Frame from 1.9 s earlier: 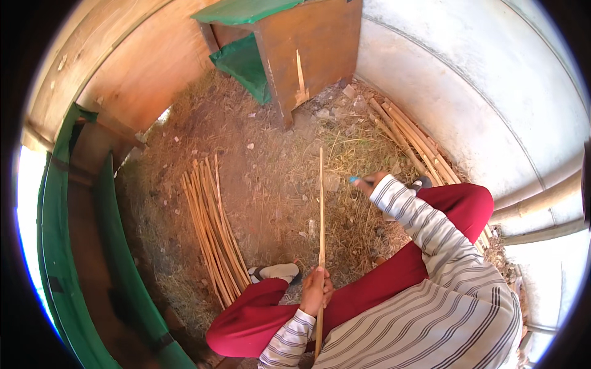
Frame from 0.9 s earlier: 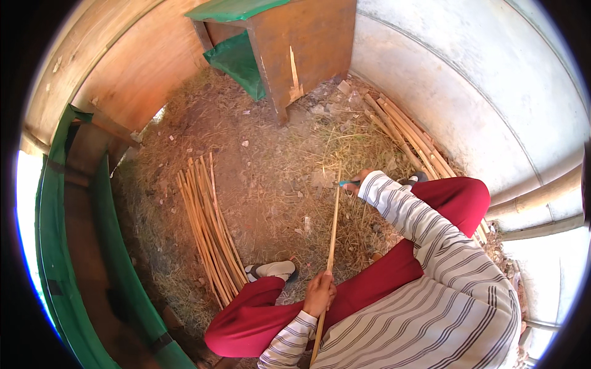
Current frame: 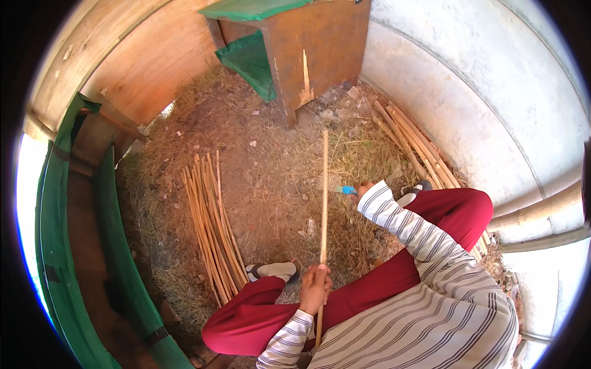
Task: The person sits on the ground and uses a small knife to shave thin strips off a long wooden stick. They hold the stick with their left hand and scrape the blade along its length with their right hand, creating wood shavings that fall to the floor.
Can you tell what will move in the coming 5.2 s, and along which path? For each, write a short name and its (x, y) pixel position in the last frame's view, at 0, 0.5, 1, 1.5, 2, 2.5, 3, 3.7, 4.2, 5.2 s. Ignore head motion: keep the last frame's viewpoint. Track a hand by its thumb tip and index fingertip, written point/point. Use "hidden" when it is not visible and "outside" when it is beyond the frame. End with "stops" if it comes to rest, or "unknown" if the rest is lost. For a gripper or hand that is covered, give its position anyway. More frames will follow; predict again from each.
long bamboo strip: (323, 251) (325, 253) (323, 256) (327, 262) (334, 268) (330, 260) (327, 254) (326, 256) (331, 261) (321, 254)
blue utility knife: (346, 190) (342, 221) (336, 237) (340, 207) (351, 181) (378, 163) (340, 232) (340, 221) (352, 181) (337, 230)
left hand: (322, 265)/(328, 273) (324, 263)/(330, 272) (322, 265)/(329, 275) (325, 268)/(330, 279) (332, 273)/(336, 283) (328, 269)/(333, 279) (330, 268)/(328, 276) (332, 271)/(327, 274) (337, 277)/(333, 279) (328, 266)/(324, 268)
right hand: (351, 197)/(356, 189) (339, 227)/(346, 223) (335, 241)/(338, 236) (339, 208)/(346, 206) (352, 183)/(362, 183) (378, 164)/(390, 169) (338, 238)/(343, 233) (338, 228)/(339, 219) (356, 181)/(363, 180) (335, 234)/(340, 230)

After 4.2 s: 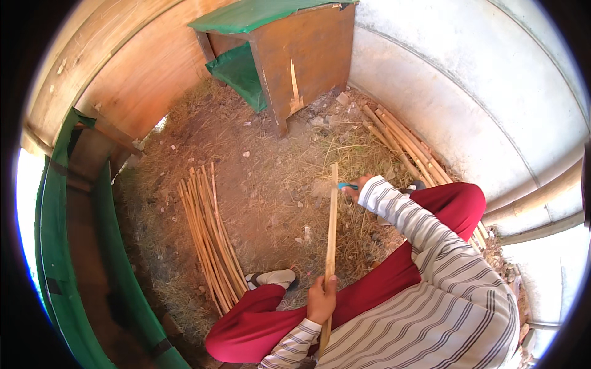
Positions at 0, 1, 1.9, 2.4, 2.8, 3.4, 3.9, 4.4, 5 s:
long bamboo strip: (330, 265) (319, 258) (330, 270) (324, 259) (315, 254) (317, 257) (330, 267) (323, 263) (313, 260)
blue utility knife: (346, 185) (333, 233) (348, 183) (353, 166) (327, 233) (327, 237) (342, 201) (366, 161) (349, 167)
left hand: (336, 280)/(332, 283) (326, 270)/(322, 272) (333, 280)/(333, 288) (321, 270)/(331, 277) (309, 263)/(323, 268) (338, 276)/(329, 278) (343, 299)/(333, 294) (341, 295)/(327, 289) (329, 296)/(316, 286)
right hand: (350, 185)/(357, 184) (332, 238)/(336, 233) (347, 190)/(358, 189) (353, 169)/(361, 173) (326, 238)/(329, 234) (325, 242)/(329, 236) (341, 203)/(348, 203) (366, 162)/(371, 168) (347, 175)/(356, 170)

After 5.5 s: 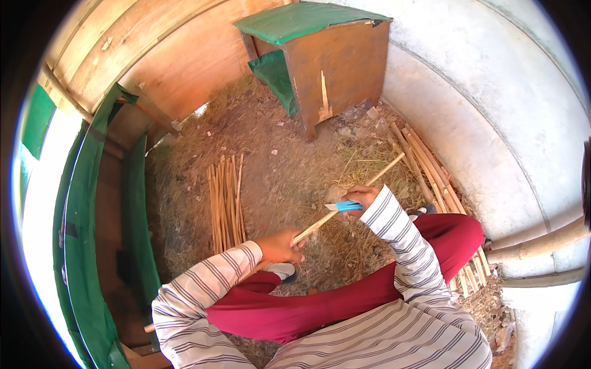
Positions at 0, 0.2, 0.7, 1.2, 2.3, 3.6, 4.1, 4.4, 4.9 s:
long bamboo strip: (309, 231) (309, 218) (307, 194) (300, 180) (324, 150) (313, 228) (315, 235) (316, 233) (313, 237)
blue utility knife: (345, 206) (350, 201) (358, 191) (364, 188) (340, 186) (335, 202) (344, 197) (343, 197) (338, 200)
left hand: (304, 261)/(298, 248) (297, 243)/(296, 229) (226, 221)/(214, 222) (224, 328)/(224, 322) (314, 245)/(292, 228) (277, 322)/(284, 315) (290, 264)/(307, 270) (296, 261)/(308, 276) (307, 266)/(311, 276)
right hand: (348, 216)/(346, 202) (351, 207)/(354, 198) (354, 203)/(365, 201) (351, 200)/(358, 199) (319, 193)/(318, 192) (313, 215)/(321, 213) (319, 209)/(325, 206) (320, 210)/(326, 206) (334, 210)/(339, 210)

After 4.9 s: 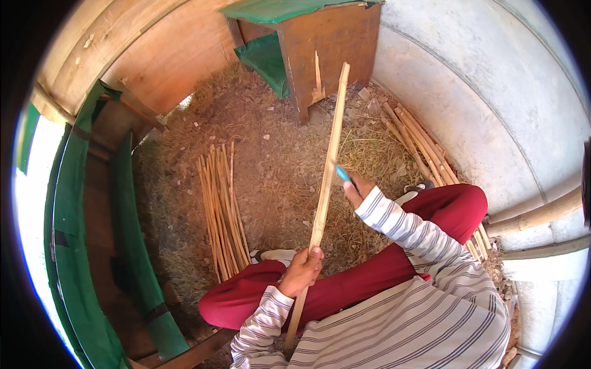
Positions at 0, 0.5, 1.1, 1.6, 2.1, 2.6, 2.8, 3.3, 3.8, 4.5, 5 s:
long bamboo strip: (321, 217) (316, 225) (319, 235) (320, 241) (320, 248) (309, 230) (308, 223) (306, 220) (317, 226) (323, 223) (318, 225)
blue utility knife: (344, 175) (324, 224) (332, 200) (346, 153) (360, 138) (337, 199) (329, 217) (323, 219) (331, 193) (339, 192) (328, 225)
left hand: (318, 248)/(322, 258) (317, 247)/(321, 257) (322, 261)/(323, 270) (314, 287)/(314, 298) (308, 311)/(308, 318) (307, 257)/(310, 268) (304, 244)/(309, 255) (305, 248)/(307, 258) (311, 263)/(306, 267) (338, 257)/(321, 267) (329, 265)/(319, 269)
right hand: (342, 185)/(345, 187) (325, 228)/(330, 226) (332, 201)/(341, 200) (341, 159)/(353, 159) (357, 142)/(371, 145) (337, 199)/(341, 201) (328, 220)/(330, 217) (323, 223)/(328, 224) (321, 201)/(320, 205) (336, 200)/(339, 196) (331, 229)/(334, 225)

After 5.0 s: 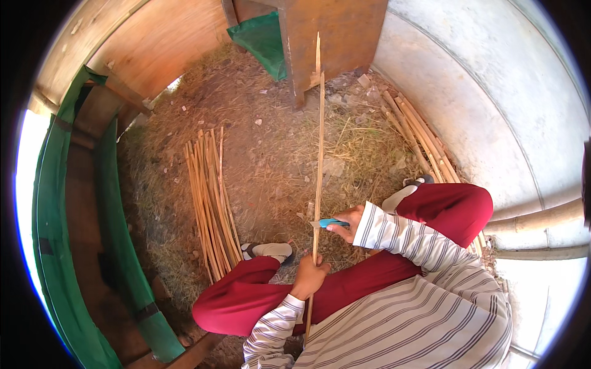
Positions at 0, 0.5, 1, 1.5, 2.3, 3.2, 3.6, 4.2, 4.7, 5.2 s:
long bamboo strip: (317, 221) (330, 229) (335, 246) (331, 237) (310, 216) (319, 228) (331, 234) (334, 252) (309, 250) (318, 219)
blue utility knife: (330, 223) (352, 175) (381, 138) (378, 128) (328, 215) (336, 197) (366, 149) (390, 131) (371, 160) (336, 207)
left hand: (329, 264)/(318, 268) (330, 281)/(321, 282) (320, 319)/(306, 320) (311, 313)/(299, 316) (321, 269)/(311, 275) (322, 275)/(315, 278) (326, 293)/(316, 293) (305, 330)/(299, 330) (311, 317)/(297, 318) (324, 270)/(311, 278)
right hand: (333, 228)/(336, 222) (353, 178)/(358, 175) (378, 140)/(387, 143) (385, 128)/(396, 136) (330, 220)/(333, 217) (334, 204)/(335, 199) (362, 152)/(370, 152) (388, 134)/(397, 141) (405, 143)/(413, 145) (338, 211)/(338, 205)

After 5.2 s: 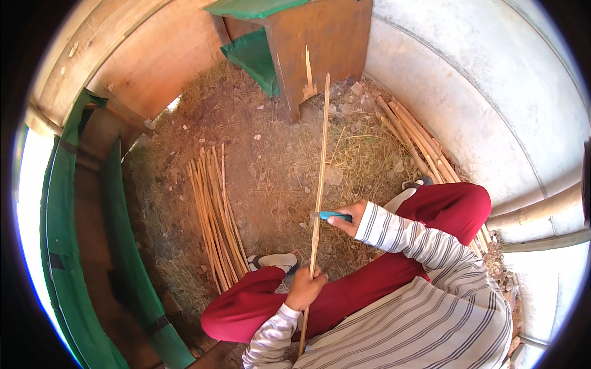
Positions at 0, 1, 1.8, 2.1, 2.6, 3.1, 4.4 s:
long bamboo strip: (316, 229) (316, 236) (324, 245) (327, 249) (320, 270) (324, 265) (318, 229)
blue utility knife: (331, 216) (328, 229) (347, 177) (361, 164) (357, 162) (391, 149) (331, 234)
left hand: (325, 278)/(313, 286) (328, 280)/(318, 284) (325, 300)/(314, 301) (320, 319)/(307, 321) (306, 345)/(300, 345) (298, 356)/(287, 357) (332, 276)/(320, 280)
right hand: (333, 220)/(334, 214) (329, 227)/(335, 223) (346, 178)/(356, 179) (355, 165)/(363, 168) (357, 165)/(367, 162) (389, 145)/(401, 152) (329, 239)/(332, 234)

